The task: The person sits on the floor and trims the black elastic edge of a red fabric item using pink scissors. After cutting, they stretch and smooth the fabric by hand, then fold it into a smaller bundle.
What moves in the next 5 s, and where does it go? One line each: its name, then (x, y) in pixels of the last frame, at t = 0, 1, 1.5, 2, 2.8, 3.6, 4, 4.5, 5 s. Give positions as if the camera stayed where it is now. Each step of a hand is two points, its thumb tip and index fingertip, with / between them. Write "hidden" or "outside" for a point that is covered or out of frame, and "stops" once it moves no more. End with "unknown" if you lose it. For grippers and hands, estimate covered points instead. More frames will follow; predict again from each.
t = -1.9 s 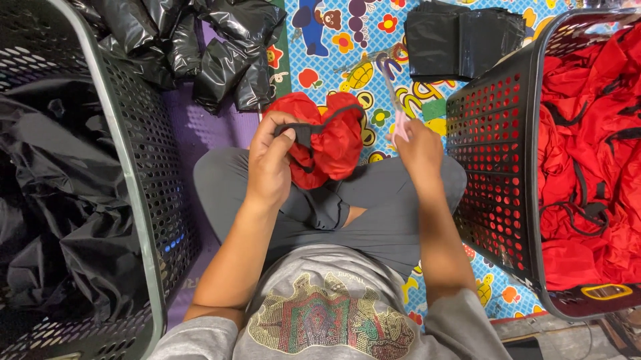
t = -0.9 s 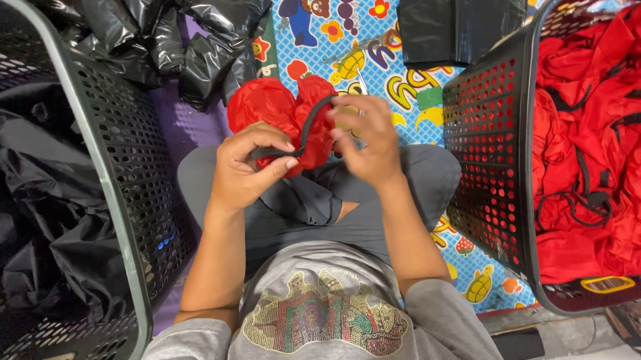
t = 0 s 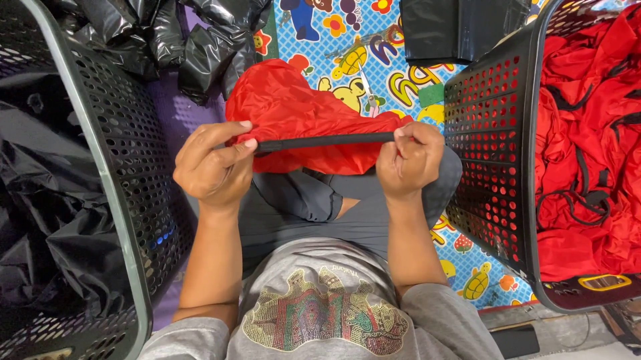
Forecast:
red fabric cover with black elastic edge: (306, 122) (314, 150) (312, 158) (314, 129) (313, 111) (312, 146) (305, 141) (306, 119) (317, 124)
left hand: (259, 125)/(256, 145) (293, 131)/(302, 142) (266, 121)/(267, 140) (233, 109)/(236, 132) (291, 118)/(295, 126) (260, 134)/(267, 136) (259, 124)/(265, 133) (329, 151)/(322, 116) (264, 119)/(291, 114)
right hand: (407, 128)/(397, 143) (359, 143)/(358, 140) (358, 144)/(357, 138) (406, 109)/(390, 109) (393, 125)/(388, 135) (404, 134)/(396, 148) (380, 144)/(379, 137) (362, 133)/(356, 146) (398, 118)/(395, 118)

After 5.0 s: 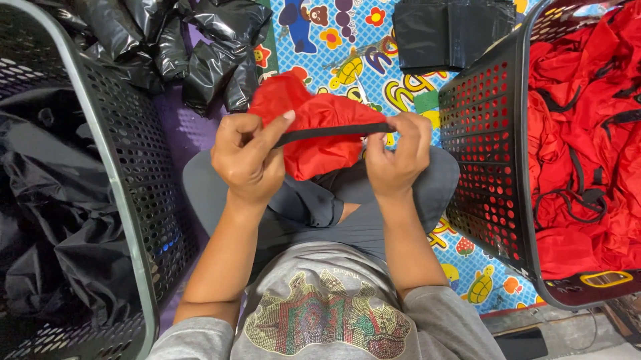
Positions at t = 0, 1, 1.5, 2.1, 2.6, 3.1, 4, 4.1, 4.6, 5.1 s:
red fabric cover with black elastic edge: (316, 128) (324, 136) (329, 134) (323, 140) (326, 132) (321, 131) (323, 155) (324, 155) (327, 158) (325, 125)
left hand: (266, 124)/(291, 119) (275, 138)/(287, 132) (276, 140)/(287, 139) (246, 141)/(251, 145) (229, 130)/(235, 142) (222, 126)/(228, 135) (230, 128)/(237, 134) (227, 128)/(236, 133) (244, 154)/(251, 133) (255, 130)/(228, 117)
right hand: (393, 121)/(390, 121) (362, 147)/(362, 153) (368, 141)/(375, 151) (401, 138)/(391, 133) (421, 129)/(413, 120) (419, 125)/(414, 124) (414, 128)/(410, 143) (414, 128)/(409, 144) (409, 137)/(401, 142) (411, 133)/(407, 144)

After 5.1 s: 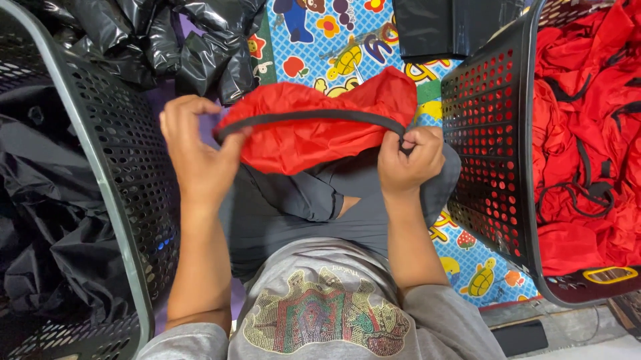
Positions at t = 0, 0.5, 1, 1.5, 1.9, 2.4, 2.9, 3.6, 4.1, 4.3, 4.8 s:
red fabric cover with black elastic edge: (319, 122) (324, 112) (284, 96) (281, 101) (288, 105) (265, 65) (306, 84) (375, 91) (380, 96) stops
black plastic parcel: (200, 65) (200, 65) (200, 65) (200, 65) (200, 65) (200, 65) (200, 65) (200, 65) (183, 25) (175, 5) outside
slim black plastic parcel: (235, 76) (235, 76) (235, 76) (235, 76) (235, 76) (235, 76) (235, 76) (235, 76) (229, 44) (217, 28) hidden
wide black plastic parcel: (225, 14) (225, 14) (225, 14) (225, 14) (225, 14) (225, 14) (225, 14) (225, 14) (225, 14) outside outside
left hand: (245, 128)/(215, 115) (309, 144)/(313, 133) (216, 110)/(270, 87) (183, 116)/(218, 85) (171, 117)/(205, 87) (113, 67)/(148, 23) (181, 78)/(222, 57) (308, 117)/(303, 100) (260, 69)/(257, 34) (252, 45)/(245, 6) outside
right hand: (409, 130)/(406, 141) (332, 155)/(346, 162) (366, 125)/(367, 121) (408, 126)/(398, 137) (424, 125)/(412, 131) (448, 104)/(450, 97) (421, 99)/(440, 83) (396, 104)/(404, 91) (383, 102)/(396, 126) stops

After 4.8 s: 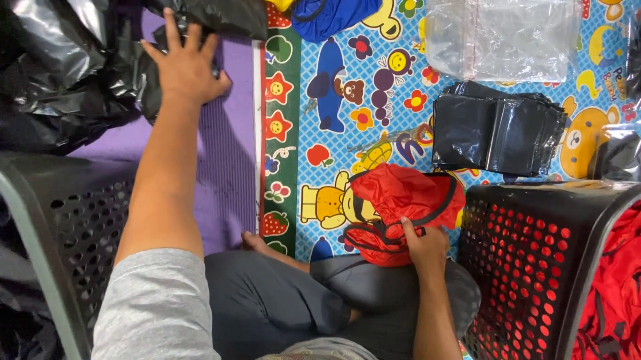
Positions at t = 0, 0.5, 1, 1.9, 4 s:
red fabric cover with black elastic edge: (403, 212) (402, 206) (401, 204) (376, 186) (326, 197)
black plastic parcel: (160, 82) (140, 30) (120, 39) (120, 39) hidden
wide black plastic parcel: (215, 18) (223, 13) outside (177, 3) hidden
left hand: (226, 74)/(215, 30) (198, 37)/outside (195, 34)/(227, 3) (372, 188)/(361, 202) (13, 171)/(43, 136)
right hand: (405, 220)/(417, 246) (402, 214)/(408, 227) (400, 215)/(406, 220) (359, 223)/(358, 223) (470, 226)/(474, 216)

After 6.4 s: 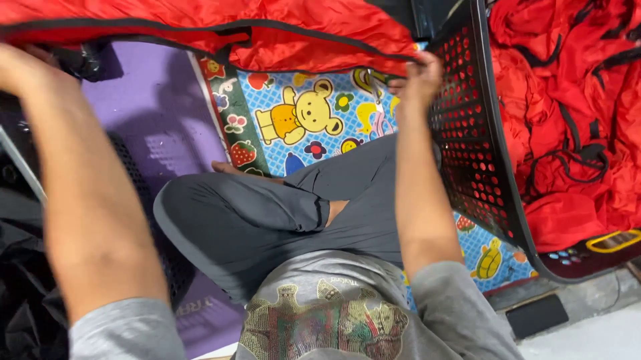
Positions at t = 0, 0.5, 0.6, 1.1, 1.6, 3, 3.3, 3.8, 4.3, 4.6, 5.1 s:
red fabric cover with black elastic edge: (250, 30) (256, 65) (255, 65) (248, 67) (246, 71) (234, 55) (232, 53) (230, 51) (226, 60) (228, 62) (228, 66)
left hand: outside (102, 108)/(106, 103) (118, 106)/(117, 105) (131, 118)/(141, 109) (237, 89)/(242, 100) (309, 83)/(301, 81) (293, 68)/(291, 76) (289, 62)/(284, 66) (286, 74)/(274, 73) (280, 79)/(273, 76) (277, 86)/(271, 85)
right hand: (409, 65)/(416, 53) (395, 91)/(392, 84) (395, 98)/(392, 83) (373, 97)/(387, 97) (371, 93)/(376, 99) (361, 101)/(360, 87) (363, 103)/(359, 91) (364, 90)/(361, 83) (360, 104)/(364, 99) (351, 102)/(363, 92) (352, 92)/(361, 94)

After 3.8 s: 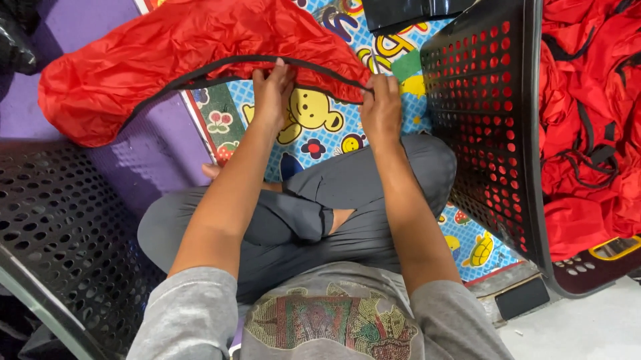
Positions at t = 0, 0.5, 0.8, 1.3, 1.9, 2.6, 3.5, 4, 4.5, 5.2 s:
red fabric cover with black elastic edge: (208, 48) (202, 55) (204, 57) (206, 62) (206, 68) (209, 72) (191, 58) (189, 51) (187, 53) (175, 57)
left hand: (282, 60)/(275, 61) (277, 70)/(262, 67) (269, 76)/(261, 71) (267, 85)/(258, 80) (263, 98)/(257, 111) (297, 110)/(306, 100) (295, 102)/(301, 89) (300, 95)/(295, 78) (299, 99)/(290, 88) (287, 95)/(285, 93)
right hand: (371, 93)/(369, 87) (364, 105)/(368, 98) (352, 101)/(366, 89) (356, 93)/(363, 92) (354, 115)/(362, 96) (332, 71)/(330, 72) (345, 95)/(355, 80) (341, 96)/(344, 81) (347, 94)/(348, 81) (334, 126)/(335, 105)

